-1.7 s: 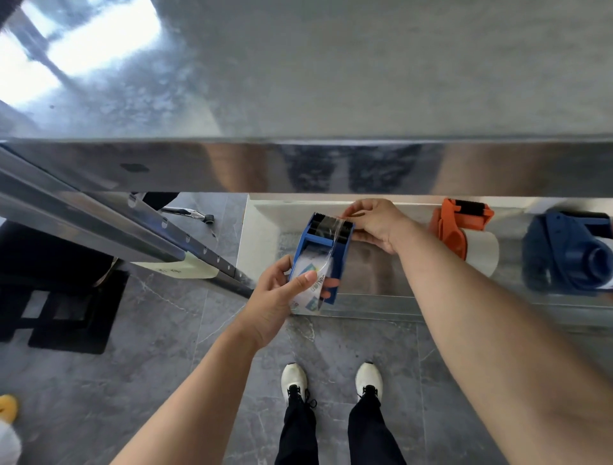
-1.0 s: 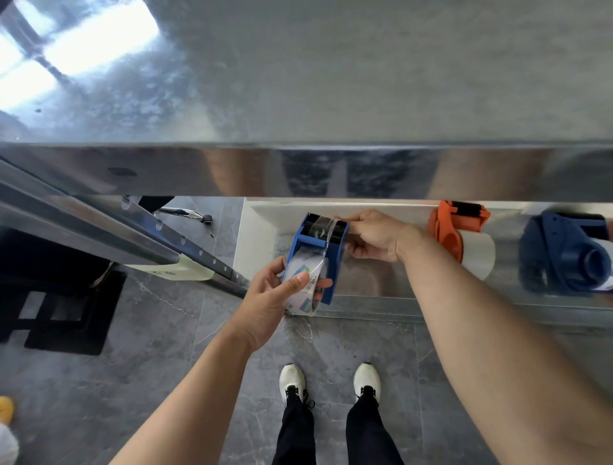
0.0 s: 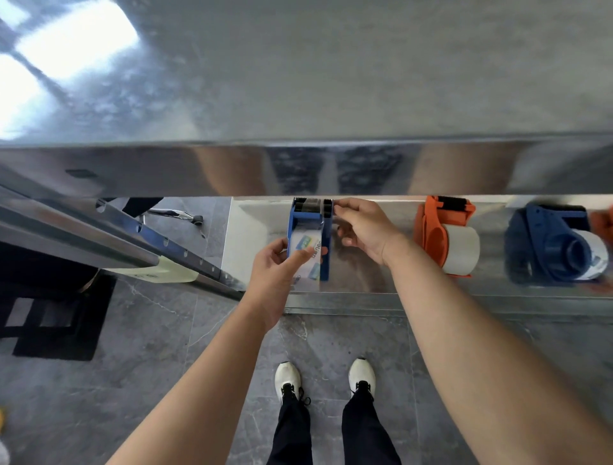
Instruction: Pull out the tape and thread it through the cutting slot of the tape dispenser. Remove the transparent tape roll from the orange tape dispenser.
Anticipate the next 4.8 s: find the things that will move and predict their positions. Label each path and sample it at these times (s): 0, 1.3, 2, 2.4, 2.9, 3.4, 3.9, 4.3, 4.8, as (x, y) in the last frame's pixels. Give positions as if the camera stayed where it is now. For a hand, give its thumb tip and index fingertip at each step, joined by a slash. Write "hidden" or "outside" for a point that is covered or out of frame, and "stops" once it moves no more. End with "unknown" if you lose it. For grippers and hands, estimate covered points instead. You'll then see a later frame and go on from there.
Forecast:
orange tape dispenser: (443, 232) (443, 232) (443, 232) (443, 232) (444, 233) (456, 233) (457, 225) (450, 224) (459, 225)
thin transparent tape roll: (461, 249) (461, 249) (461, 249) (461, 249) (458, 246) (463, 255) (446, 257) (436, 256) (439, 257)
orange dispenser spool: hidden hidden hidden hidden hidden (486, 257) (453, 257) (442, 256) (445, 257)
left hand: (314, 252)/(309, 247) (348, 213)/(336, 196) (457, 244)/(443, 226) (464, 246)/(450, 224) (483, 251)/(448, 228) (479, 256)/(448, 236) (431, 254)/(430, 248) (418, 254)/(414, 251) (417, 254)/(412, 251)
right hand: (336, 212)/(327, 210) (400, 204)/(382, 202) (552, 230)/(519, 226) (528, 234)/(502, 232) (476, 248)/(467, 241) (472, 255)/(479, 241) (472, 251)/(478, 238) (463, 251)/(469, 235) (476, 252)/(474, 236)

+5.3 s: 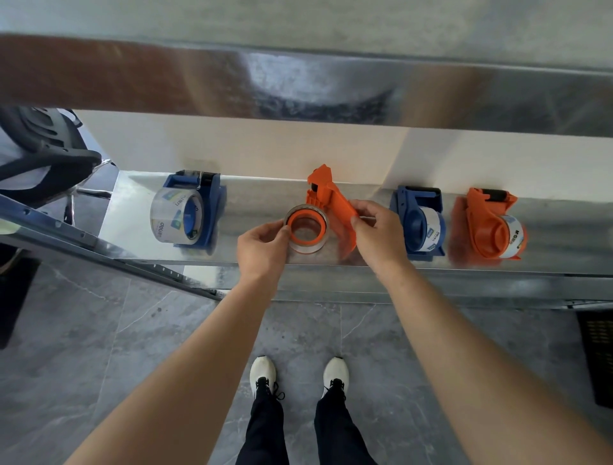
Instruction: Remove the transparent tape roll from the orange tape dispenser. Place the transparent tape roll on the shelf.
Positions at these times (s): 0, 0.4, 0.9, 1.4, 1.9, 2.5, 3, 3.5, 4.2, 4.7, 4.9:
thin transparent tape roll: (306, 229) (307, 229) (306, 228) (314, 218) (381, 223) (452, 264) outside outside outside outside outside
left hand: (288, 226)/(288, 224) (288, 223)/(284, 222) (284, 231)/(293, 222) (283, 217)/(293, 211) (314, 200)/(327, 186) (367, 211)/(382, 199) (480, 247)/(500, 231) outside outside outside outside
right hand: (354, 214)/(347, 201) (345, 204)/(341, 187) (324, 228)/(323, 227) (335, 205)/(338, 201) (393, 183)/(385, 176) (467, 214)/(456, 201) (600, 250)/(582, 237) outside outside outside outside

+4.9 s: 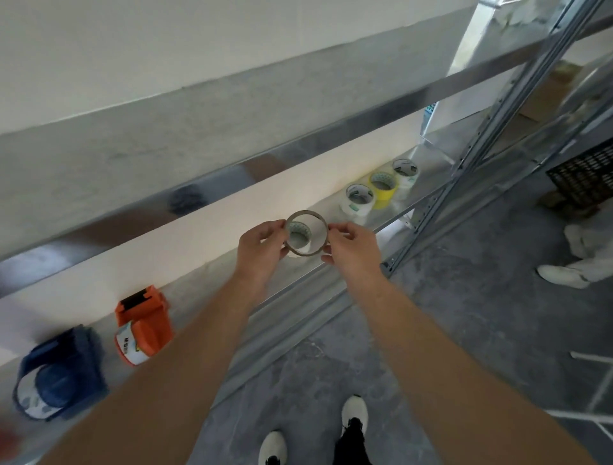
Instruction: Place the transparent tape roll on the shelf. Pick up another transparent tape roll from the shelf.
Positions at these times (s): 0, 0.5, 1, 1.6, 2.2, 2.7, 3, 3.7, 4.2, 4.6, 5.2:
thin transparent tape roll: (306, 233) (329, 213) (335, 211) (328, 219) stops
thick transparent tape roll with printed core: (358, 200) (358, 200) (358, 200) (358, 200) (358, 200) (358, 200) (356, 200) (360, 175) (352, 181) (335, 214) (279, 256)
left hand: (287, 235)/(290, 228) (317, 213)/(321, 207) (314, 205)/(319, 204) (317, 201)/(325, 209) (323, 186)/(331, 190) (352, 181)/(350, 183) (351, 186)/(352, 191) (353, 174)/(356, 171) (348, 190)/(351, 181) (332, 235)/(325, 219) (257, 294)/(257, 285)
right hand: (332, 234)/(327, 230) (356, 207)/(351, 206) (352, 201)/(348, 203) (341, 215)/(344, 220) (355, 192)/(356, 198) (376, 188)/(374, 189) (373, 189)/(370, 186) (384, 163)/(385, 159) (380, 166)/(383, 163) (366, 203)/(355, 188) (320, 246)/(308, 231)

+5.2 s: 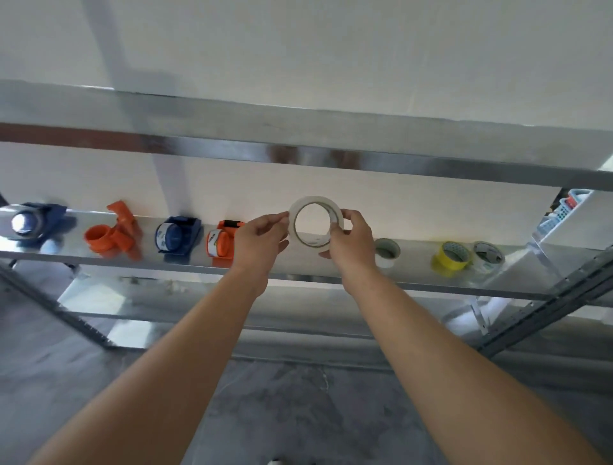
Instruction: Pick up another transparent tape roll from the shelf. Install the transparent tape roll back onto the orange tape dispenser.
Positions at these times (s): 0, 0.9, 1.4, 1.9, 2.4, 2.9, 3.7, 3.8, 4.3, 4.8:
thick transparent tape roll with printed core: (315, 222) (189, 239) (136, 253) (134, 244) (100, 247) (67, 243) (79, 235) (81, 234) (88, 230) (94, 230)
left hand: (285, 221)/(288, 216) (165, 242)/(161, 226) (111, 244)/(113, 233) (113, 254)/(119, 222) (80, 252)/(95, 225) (54, 243)/(60, 224) (68, 228)/(71, 224) (69, 226)/(72, 222) (79, 221)/(81, 220) (85, 220)/(86, 221)
right hand: (338, 221)/(338, 211) (199, 233)/(215, 213) (151, 233)/(142, 223) (130, 228)/(142, 226) (87, 221)/(106, 226) (60, 217)/(74, 220) (86, 211)/(85, 218) (87, 210)/(87, 216) (90, 205)/(93, 205) (95, 212)/(102, 209)

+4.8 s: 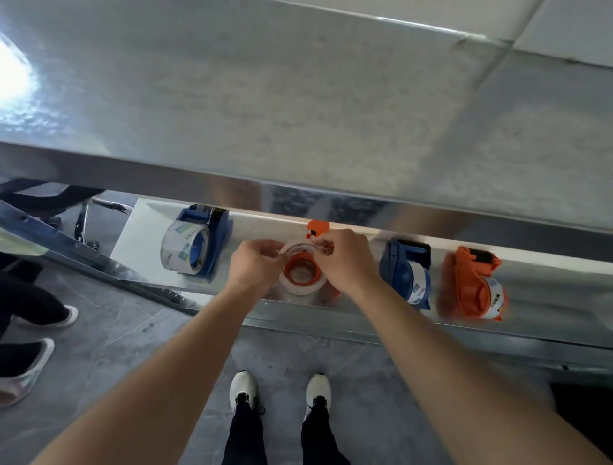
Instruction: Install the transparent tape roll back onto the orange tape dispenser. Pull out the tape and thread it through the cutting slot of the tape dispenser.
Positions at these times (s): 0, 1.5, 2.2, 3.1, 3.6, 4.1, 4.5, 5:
orange tape dispenser: (319, 231) (322, 241) (309, 243) (307, 251) (308, 254) stops
thick transparent tape roll with printed core: (302, 268) (301, 268) (298, 270) (302, 278) (304, 278) (304, 277) (302, 279) (297, 281)
left hand: (288, 253)/(285, 250) (288, 267)/(290, 258) (292, 255)/(298, 261) (306, 278)/(308, 269) (313, 256)/(308, 270) (305, 254)/(307, 265) (303, 275)/(305, 270) (299, 273)/(302, 272)
right hand: (314, 248)/(314, 238) (318, 263)/(324, 252) (323, 264)/(324, 251) (302, 242)/(309, 244) (317, 228)/(322, 239) (317, 215)/(322, 226) (315, 214)/(318, 227) (328, 213)/(328, 225)

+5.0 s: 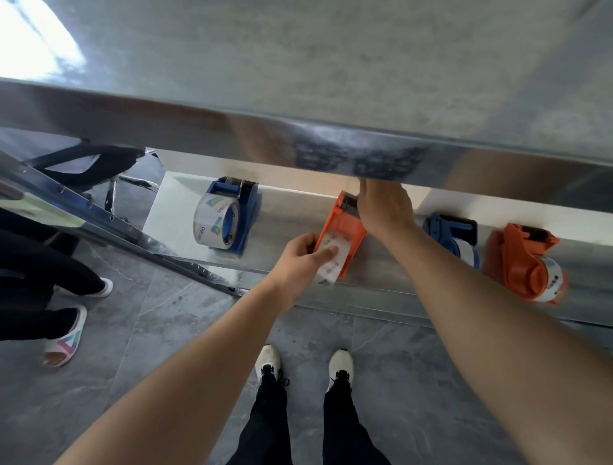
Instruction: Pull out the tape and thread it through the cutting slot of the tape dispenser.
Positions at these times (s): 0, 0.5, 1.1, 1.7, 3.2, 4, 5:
orange tape dispenser: (341, 235) (328, 236) (329, 240) (319, 242) (320, 234) (329, 241) (329, 241)
thick transparent tape roll with printed core: (331, 258) (316, 261) (317, 266) (305, 266) (317, 240) stops
left hand: (334, 250)/(336, 249) (322, 244)/(319, 251) (318, 270)/(319, 260) (302, 277)/(307, 263) (324, 210)/(316, 227) (320, 176)/(316, 191) (455, 260)/(445, 254)
right hand: (365, 186)/(364, 198) (344, 175)/(344, 182) (349, 175)/(348, 184) (335, 225)/(334, 221) (349, 203)/(345, 206) (374, 204)/(367, 203) (532, 298)/(510, 274)

